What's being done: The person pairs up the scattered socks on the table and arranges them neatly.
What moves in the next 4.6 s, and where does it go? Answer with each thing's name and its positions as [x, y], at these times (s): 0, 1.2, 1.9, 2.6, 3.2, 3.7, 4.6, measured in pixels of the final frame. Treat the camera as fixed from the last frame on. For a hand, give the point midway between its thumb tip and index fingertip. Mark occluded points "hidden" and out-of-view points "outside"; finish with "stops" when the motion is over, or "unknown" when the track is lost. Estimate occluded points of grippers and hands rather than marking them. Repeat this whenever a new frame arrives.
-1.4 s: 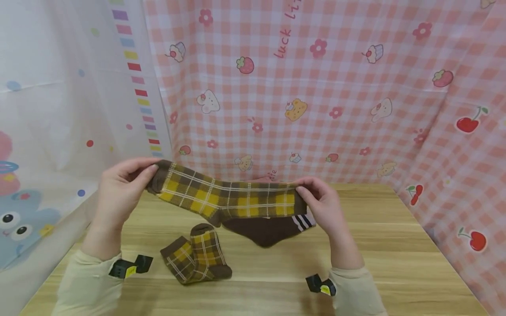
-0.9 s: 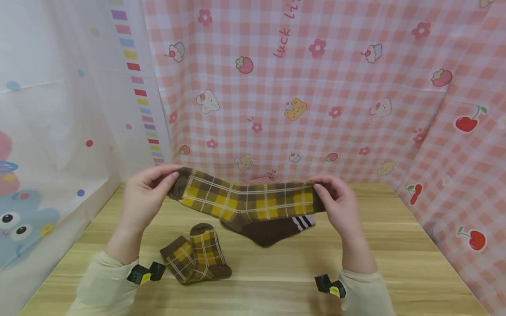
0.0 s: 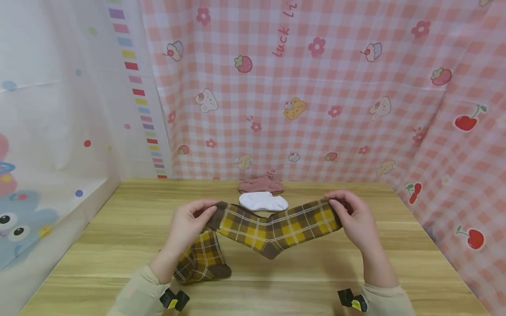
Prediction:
brown and yellow plaid sock: [273, 234] [272, 272] [270, 265] stops
left hand: [219, 203] [224, 244] [223, 238] [223, 236] [223, 235] [223, 235] [211, 224]
right hand: [323, 197] [311, 231] [309, 234] [309, 234] [309, 234] [309, 233] [302, 225]

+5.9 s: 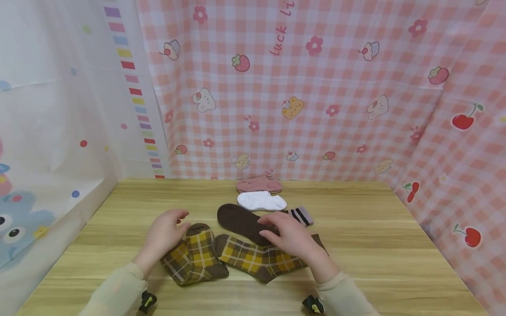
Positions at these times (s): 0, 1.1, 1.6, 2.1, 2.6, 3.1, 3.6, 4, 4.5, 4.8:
brown and yellow plaid sock: [198, 261] [198, 261] [197, 259] [194, 246] [186, 213] [197, 183] [221, 189] [235, 195] [237, 226] [225, 247]
left hand: [191, 215] [202, 222] [194, 219] [179, 194] [176, 170] [180, 139] [200, 126] [221, 131] [224, 164] [212, 181]
right hand: [258, 224] [248, 228] [247, 228] [247, 227] [250, 224] [257, 215] [267, 208] stops

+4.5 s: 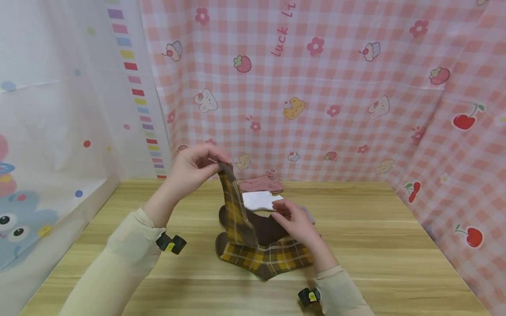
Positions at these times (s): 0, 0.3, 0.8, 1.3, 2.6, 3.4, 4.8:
brown and yellow plaid sock: [239, 225] [227, 246] [219, 268] [209, 286] [205, 295] stops
left hand: [225, 164] [214, 180] [194, 200] [175, 225] [176, 247] [199, 257] [187, 261]
right hand: [271, 206] [268, 209] [257, 217] [254, 219] [246, 223] [237, 233] [238, 241]

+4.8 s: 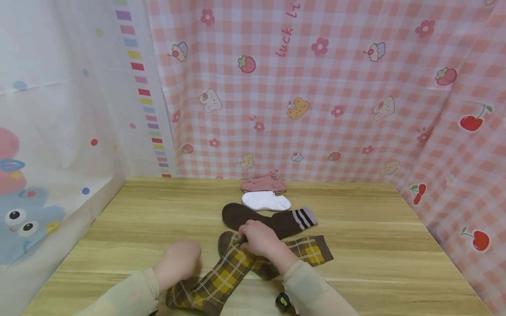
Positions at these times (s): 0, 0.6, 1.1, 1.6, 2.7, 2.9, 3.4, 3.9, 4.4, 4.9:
brown and yellow plaid sock: [207, 294] [206, 291] [208, 278] [215, 254] [243, 231] [249, 232] [267, 241] [272, 255] stops
left hand: [190, 259] [183, 256] [177, 241] [178, 223] [192, 209] [198, 212] [216, 222] [223, 235] stops
right hand: [241, 240] [239, 237] [241, 228] [254, 216] [293, 206] [301, 208] [318, 217] [321, 227] [318, 228] [317, 228]

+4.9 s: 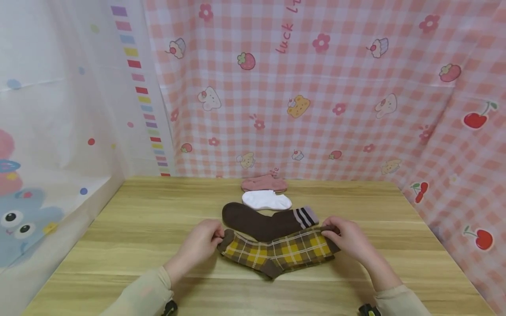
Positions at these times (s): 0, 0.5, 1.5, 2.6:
left hand: [222, 235] [221, 236] [251, 257] [252, 277]
right hand: [318, 228] [318, 231] [303, 245] [296, 265]

